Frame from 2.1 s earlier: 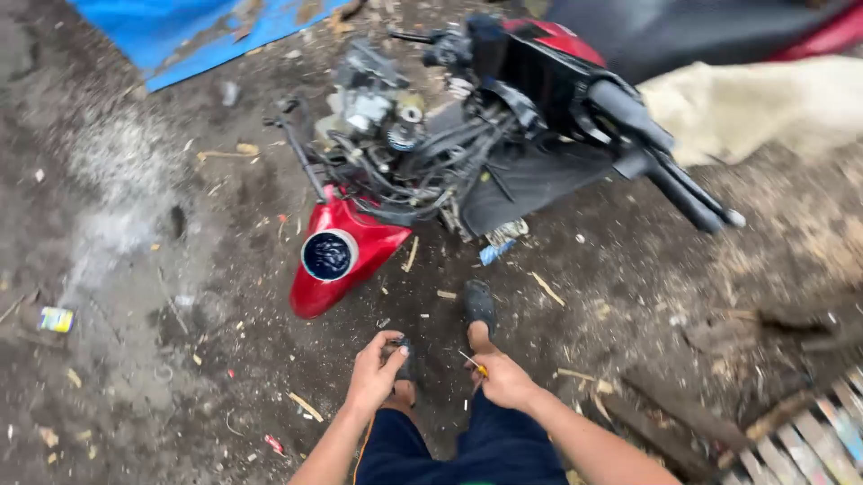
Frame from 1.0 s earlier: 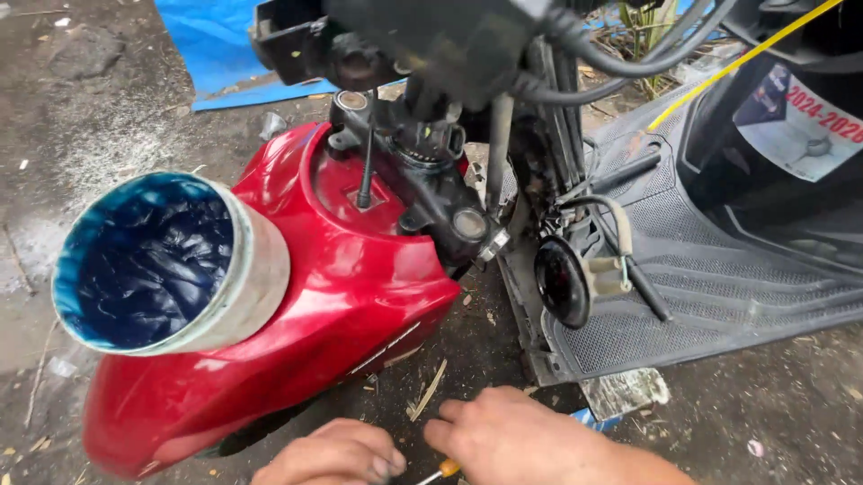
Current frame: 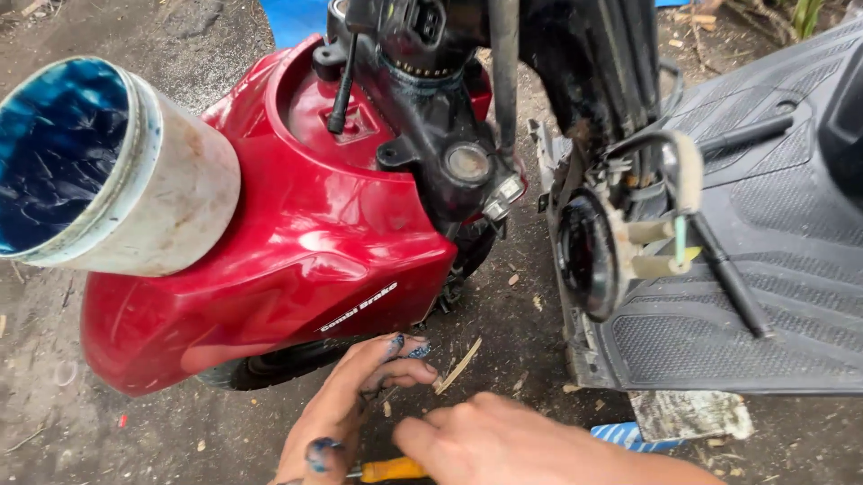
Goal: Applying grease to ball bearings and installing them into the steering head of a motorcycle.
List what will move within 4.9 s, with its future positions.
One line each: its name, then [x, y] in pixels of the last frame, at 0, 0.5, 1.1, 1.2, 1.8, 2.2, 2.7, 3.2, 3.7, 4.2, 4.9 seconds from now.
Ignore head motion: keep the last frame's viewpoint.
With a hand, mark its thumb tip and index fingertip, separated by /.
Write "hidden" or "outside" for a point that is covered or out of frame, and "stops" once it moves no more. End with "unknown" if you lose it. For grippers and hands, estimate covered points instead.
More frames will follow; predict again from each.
orange-handled pick tool: [388, 470] outside outside outside [230, 484] outside outside outside outside outside outside
clump of greased ball bearings: [419, 350] [373, 394] [347, 389] [344, 388] [318, 383] [295, 413] [308, 427] [328, 437] hidden hidden [335, 409]
left hand: [323, 431]/[395, 341] [290, 476]/[358, 384] [316, 457]/[385, 419] [342, 439]/[390, 413] [230, 395]/[315, 358] [190, 425]/[283, 376] [208, 430]/[287, 390] [201, 430]/[291, 396] [199, 432]/[289, 394] [209, 452]/[300, 404] [238, 454]/[316, 429]
right hand: [436, 476]/[436, 461] [446, 455]/[411, 410] [128, 225]/[30, 154] [144, 177]/[82, 134] [455, 482]/[389, 377] [359, 471]/[351, 383] [353, 480]/[330, 415] [375, 462]/[338, 423] [367, 450]/[326, 427] outside/[342, 431] [394, 478]/[339, 414]

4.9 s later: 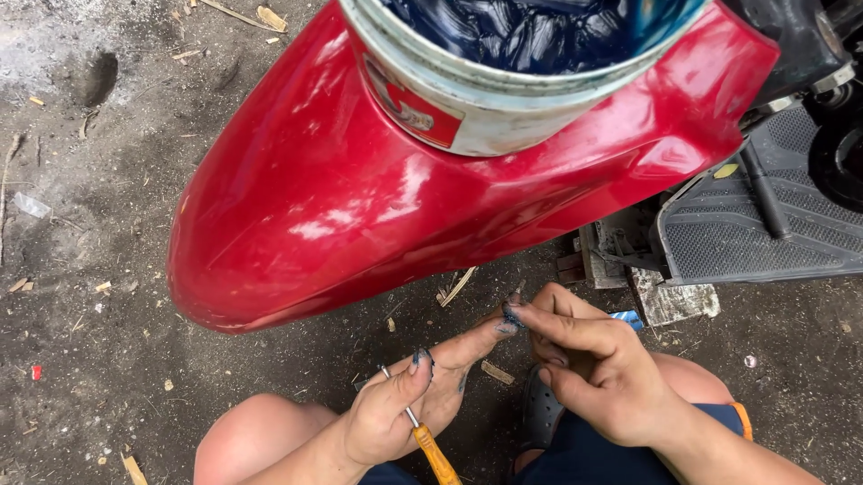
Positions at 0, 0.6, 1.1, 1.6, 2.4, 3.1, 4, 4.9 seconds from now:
orange-handled pick tool: [430, 450] [435, 423] [435, 384] [436, 388] [337, 370] [369, 365] [360, 358] [360, 359]
clump of greased ball bearings: [510, 315] [445, 353] [442, 348] [664, 259] [774, 134] hidden hidden hidden
left hand: [427, 359]/[506, 334] [422, 361]/[472, 280] [433, 352]/[432, 270] [437, 337]/[454, 276] [293, 366]/[308, 344] [318, 341]/[376, 339] [316, 332]/[367, 332] [316, 337]/[361, 335]
right hand: [548, 382]/[506, 321] [524, 443]/[445, 355] [510, 447]/[449, 347] [676, 316]/[652, 257] [736, 179]/[769, 120] [862, 54]/outside outside [828, 111]/outside

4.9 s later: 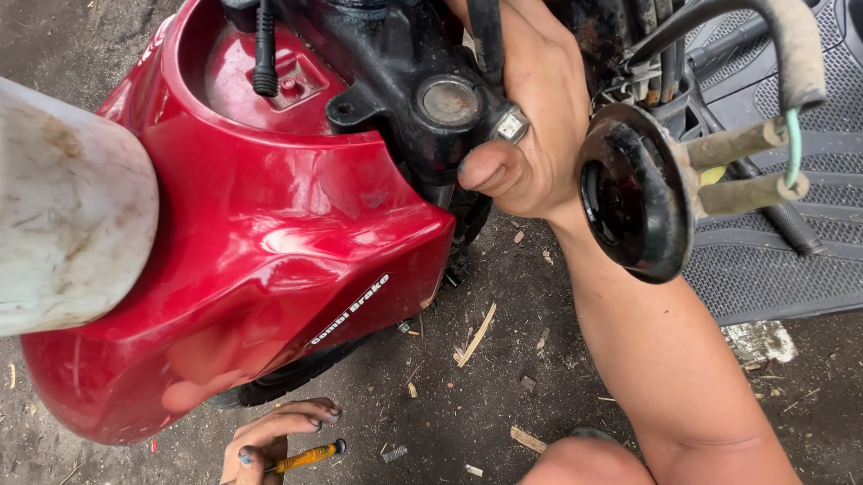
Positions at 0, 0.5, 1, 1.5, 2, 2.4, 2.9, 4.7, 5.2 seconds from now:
left hand: [248, 446]/[313, 430] [247, 442]/[316, 430] [241, 444]/[313, 430] [239, 450]/[313, 434] [237, 445]/[309, 429] [237, 447]/[310, 430] [234, 446]/[309, 427] [324, 466]/[412, 430] outside/[320, 451]
right hand: [481, 201]/outside [459, 192]/[416, 13] [490, 175]/[431, 23] [475, 204]/[436, 2] [520, 151]/outside [499, 160]/outside [504, 146]/outside [477, 311]/[599, 107] unknown

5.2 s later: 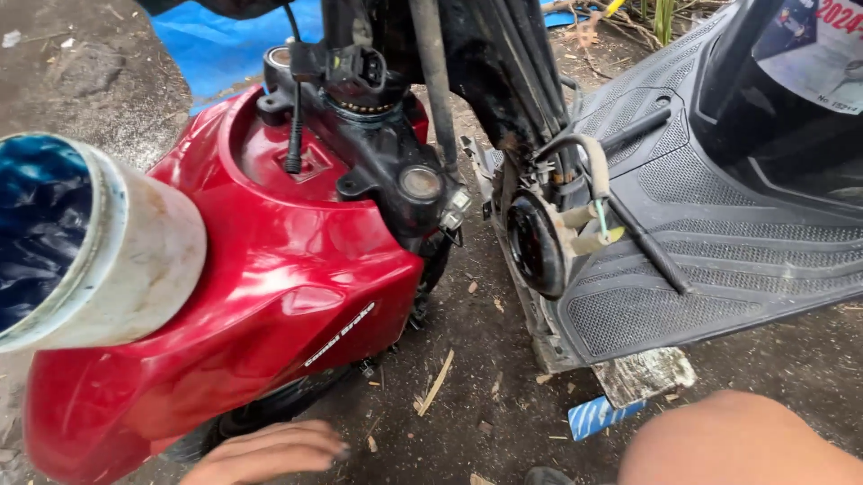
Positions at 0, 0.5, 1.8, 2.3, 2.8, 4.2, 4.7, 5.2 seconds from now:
orange-handled pick tool: hidden hidden [549, 314] [557, 316] [558, 308] [504, 202] [513, 185] [516, 183]
left hand: outside/[326, 468] outside unknown

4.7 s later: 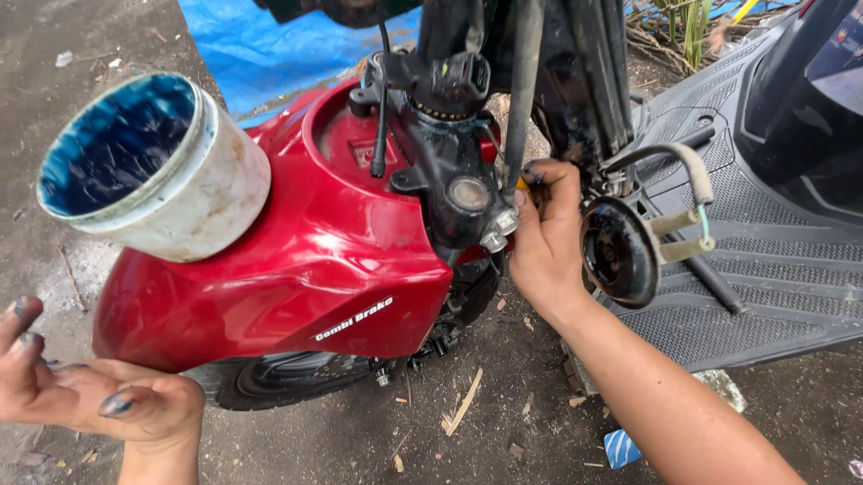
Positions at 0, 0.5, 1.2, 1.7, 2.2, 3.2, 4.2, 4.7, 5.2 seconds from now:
orange-handled pick tool: [519, 182] [523, 180] [510, 168] [509, 161] stops
left hand: [123, 394]/[37, 335] [120, 389]/[40, 328] [117, 400]/[38, 345] [123, 402]/[39, 345] [121, 398]/[46, 344] [153, 394]/[45, 346] [161, 409]/[69, 378] [165, 397]/[79, 363] [172, 396]/[82, 359]
right hand: [521, 200]/[527, 175] [520, 194]/[525, 172] [520, 191]/[525, 170] [522, 190]/[526, 170] [520, 186]/[526, 168] [521, 183]/[525, 166] [517, 181]/[523, 165] stops

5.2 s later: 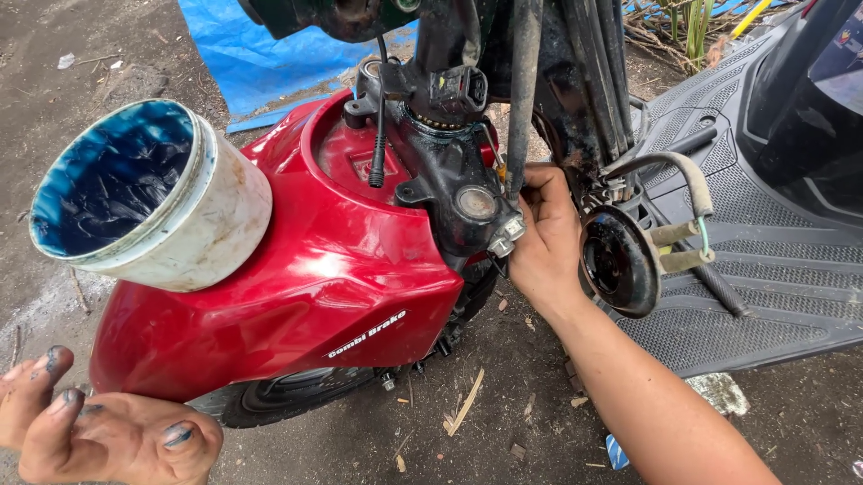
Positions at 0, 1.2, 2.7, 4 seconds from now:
left hand: [165, 424]/[73, 392] [169, 415]/[78, 383] [177, 413]/[84, 379] [190, 413]/[98, 374]

